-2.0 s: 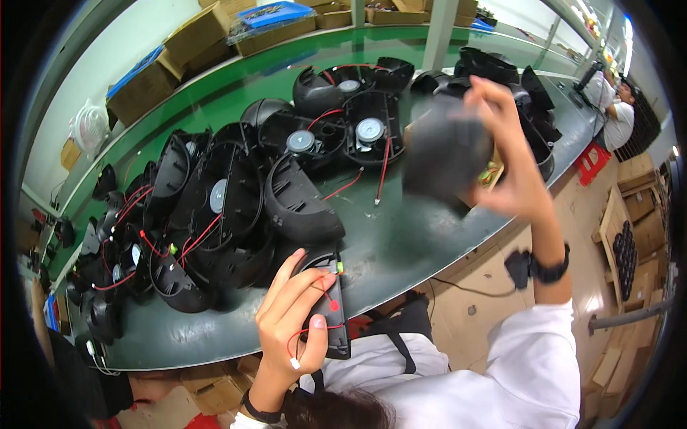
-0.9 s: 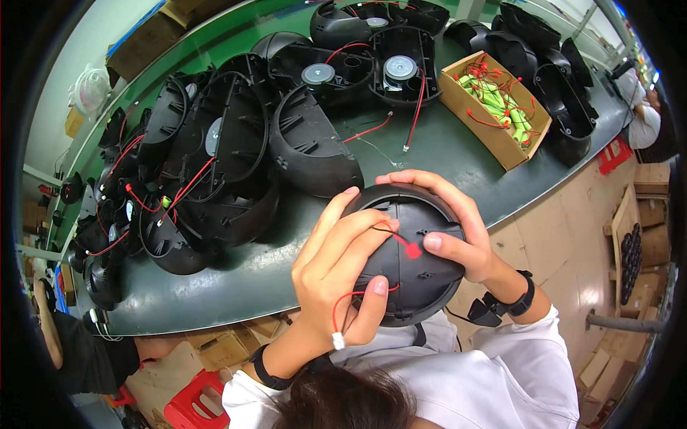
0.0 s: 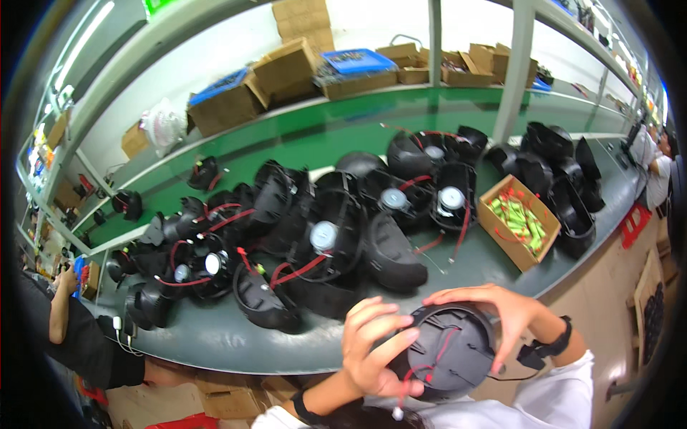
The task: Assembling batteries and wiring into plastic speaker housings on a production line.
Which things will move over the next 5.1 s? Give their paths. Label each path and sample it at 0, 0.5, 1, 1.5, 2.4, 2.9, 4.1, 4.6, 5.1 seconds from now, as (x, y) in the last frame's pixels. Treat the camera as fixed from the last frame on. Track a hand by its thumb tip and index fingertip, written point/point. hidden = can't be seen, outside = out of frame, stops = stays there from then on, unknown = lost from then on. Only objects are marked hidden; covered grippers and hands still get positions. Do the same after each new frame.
black housing half with speaker and wires: (423, 345) (334, 117) (349, 124) (367, 110) stops
black housing cover half: (467, 354) (356, 115) (369, 117) (385, 111) stops
black housing half with speaker and wires: (204, 173) (204, 173) (204, 173) (220, 167) (403, 282) (451, 320) (457, 308) (465, 304) (463, 307)
left hand: (428, 389)/(414, 329) (259, 369)/(250, 350) (249, 358)/(249, 346) (254, 357)/(258, 358) (392, 408)/(282, 287) (442, 362)/(448, 327) (453, 321)/(467, 293) (452, 321)/(466, 295) (451, 323)/(473, 300)
right hand: (495, 379)/(437, 303) (333, 118)/(361, 90) (355, 132)/(373, 97) (240, 170)/(241, 162) (427, 355)/(440, 340) (495, 328)/(502, 300) (495, 275)/(486, 248) (499, 295)/(499, 287) (484, 307)/(480, 298)

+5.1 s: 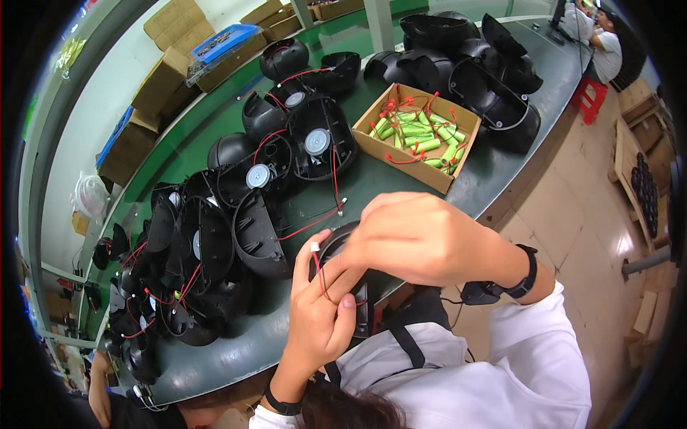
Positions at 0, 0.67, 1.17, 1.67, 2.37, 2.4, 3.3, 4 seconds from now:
black housing half with speaker and wires: (346, 281) (348, 280) (349, 280) (341, 282) (350, 271) (350, 271) (358, 269) (366, 272)
black housing cover half: (488, 97) (488, 97) (488, 97) (488, 97) (417, 196) (417, 198) (405, 263) (404, 262)
left hand: (351, 296)/(370, 261) (345, 295)/(355, 253) (350, 294)/(360, 252) (346, 298)/(355, 261) (354, 283)/(356, 243) (354, 281)/(356, 242) (359, 279)/(362, 240) (366, 283)/(369, 243)
right hand: (373, 275)/(357, 267) (366, 254)/(341, 219) (363, 246)/(343, 219) (444, 165)/(461, 126) (487, 210)/(487, 154) (478, 218)/(474, 164) (389, 251)/(361, 202) (399, 244)/(354, 205)

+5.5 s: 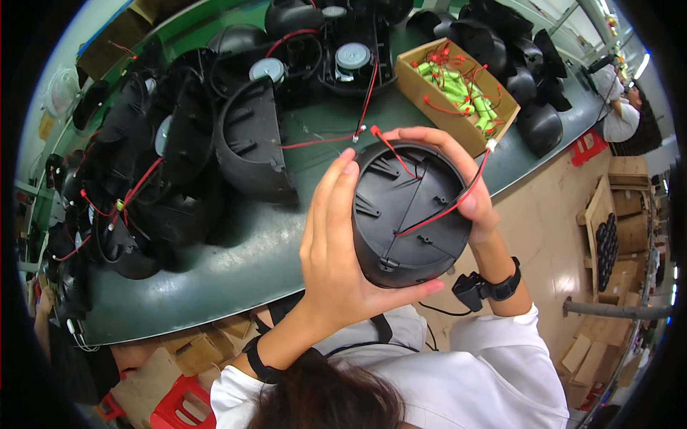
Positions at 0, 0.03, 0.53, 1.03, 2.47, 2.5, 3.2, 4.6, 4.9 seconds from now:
black housing half with speaker and wires: (384, 206) (383, 205) (361, 203) (379, 233) outside stops
black housing cover half: (438, 225) (435, 224) (419, 240) (433, 250) outside stops
black housing half with speaker and wires: hidden hidden (135, 54) (135, 54) (197, 32) (200, 32) outside (375, 177) (376, 212)
left hand: (432, 280)/(351, 157) (431, 280)/(353, 156) (401, 387)/(209, 153) (404, 368)/(289, 206) (244, 310)/(238, 305) (244, 311)/(238, 305) (260, 325)/(202, 290) (413, 226)/(417, 201) (391, 222)/(402, 186)
right hand: (463, 204)/(402, 131) (467, 224)/(406, 127) (454, 340)/(405, 141) (436, 370)/(388, 163) (218, 27)/(208, 18) (218, 32)/(209, 25) outside (404, 244)/(405, 221) (411, 180)/(413, 154)

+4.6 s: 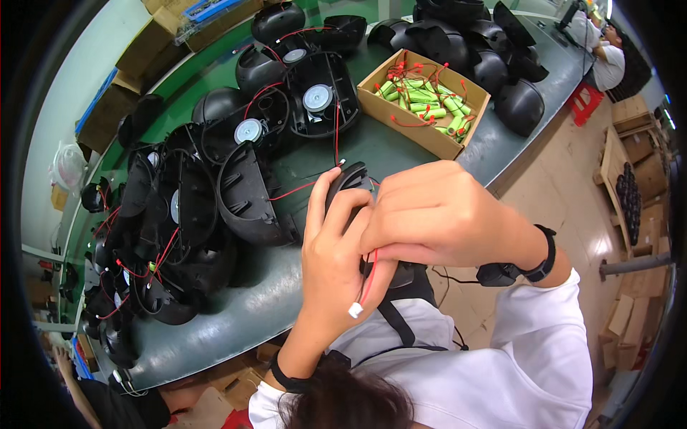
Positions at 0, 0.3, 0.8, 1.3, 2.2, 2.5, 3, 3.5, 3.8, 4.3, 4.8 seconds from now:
black housing half with speaker and wires: (360, 204) (371, 231) (363, 243) (367, 233) (368, 248) (364, 258) (358, 237) (339, 235) (340, 232) (315, 240) (319, 255)
black housing cover half: (148, 109) (148, 109) (148, 109) (148, 109) (148, 109) (148, 109) (148, 109) (148, 109) (151, 82) (193, 9) (367, 244)
left hand: (392, 244)/(391, 221) (371, 245)/(376, 210) (370, 256)/(371, 222) (371, 246)/(384, 204) (352, 253)/(370, 214) (353, 275)/(370, 232) (356, 283)/(365, 243) (323, 264)/(326, 234) (317, 264)/(317, 231) (298, 259)/(306, 214) (314, 268)/(322, 223)
right hand: (380, 263)/(372, 245) (387, 201)/(386, 175) (410, 215)/(402, 197) (387, 215)/(377, 195) (377, 210)/(355, 179) (384, 223)/(355, 189) (186, 57)/(172, 55) (204, 67)/(188, 65) (220, 67)/(199, 64) outside (349, 211)/(335, 174)

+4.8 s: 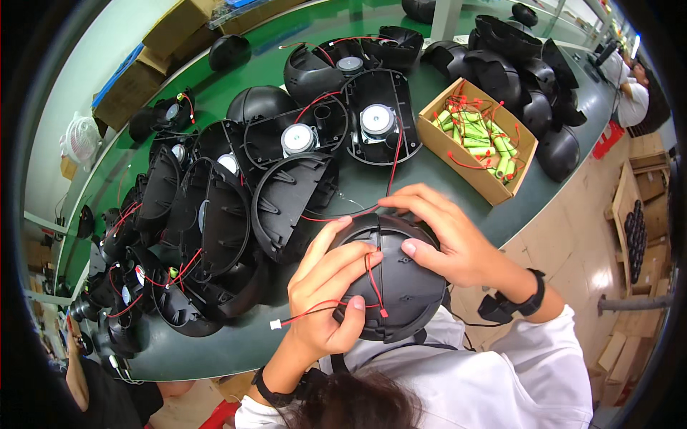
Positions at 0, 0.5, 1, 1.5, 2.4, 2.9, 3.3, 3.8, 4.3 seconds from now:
black housing half with speaker and wires: (360, 279) (363, 294) (364, 282) (374, 270) (312, 19) (357, 34) (396, 11) stops
black housing cover half: (413, 277) (413, 286) (416, 282) (426, 275) (339, 15) (385, 33) (400, 23) (418, 12) (418, 12)
black housing half with speaker and wires: (172, 114) (172, 114) (172, 114) (172, 114) (172, 114) (172, 114) (172, 114) (172, 114) (243, 59)
black housing cover half: (229, 51) (229, 51) (229, 51) (229, 51) (229, 51) (229, 51) (281, 27) (281, 29) (258, 31)
left hand: (368, 301)/(376, 255) (362, 313)/(380, 266) (419, 354)/(316, 256) (418, 330)/(318, 249) (290, 372)/(274, 356) (262, 350)/(256, 346) (260, 352)/(258, 350) (261, 351)/(259, 350) (265, 351)/(255, 345)
right hand: (403, 244)/(390, 203) (411, 257)/(362, 216) (413, 256)/(365, 216) (420, 252)/(371, 210) (293, 20)/outside (347, 38)/(374, 7) (279, 24)/(292, 16) (286, 30)/(291, 35) (266, 43)/(276, 42)

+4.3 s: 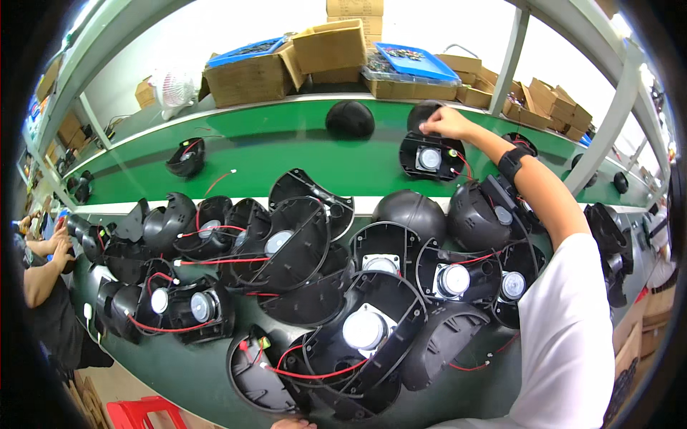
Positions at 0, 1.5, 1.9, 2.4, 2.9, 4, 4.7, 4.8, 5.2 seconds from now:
black housing half with speaker and wires: (430, 157) (434, 408) (408, 392) (393, 396) (366, 395) (373, 399) (378, 417) (374, 414) (384, 423)
black housing cover half: (424, 116) (531, 384) (528, 356) (508, 353) stops
left hand: outside/(314, 426) outside/(452, 388) outside outside/(449, 425) outside/(423, 428) outside/(414, 424) outside outside outside
right hand: (421, 131)/(428, 134) (517, 426)/(534, 410) (519, 394)/(519, 387) (474, 408)/(478, 400) outside outside/(453, 415) outside outside outside/(482, 414)

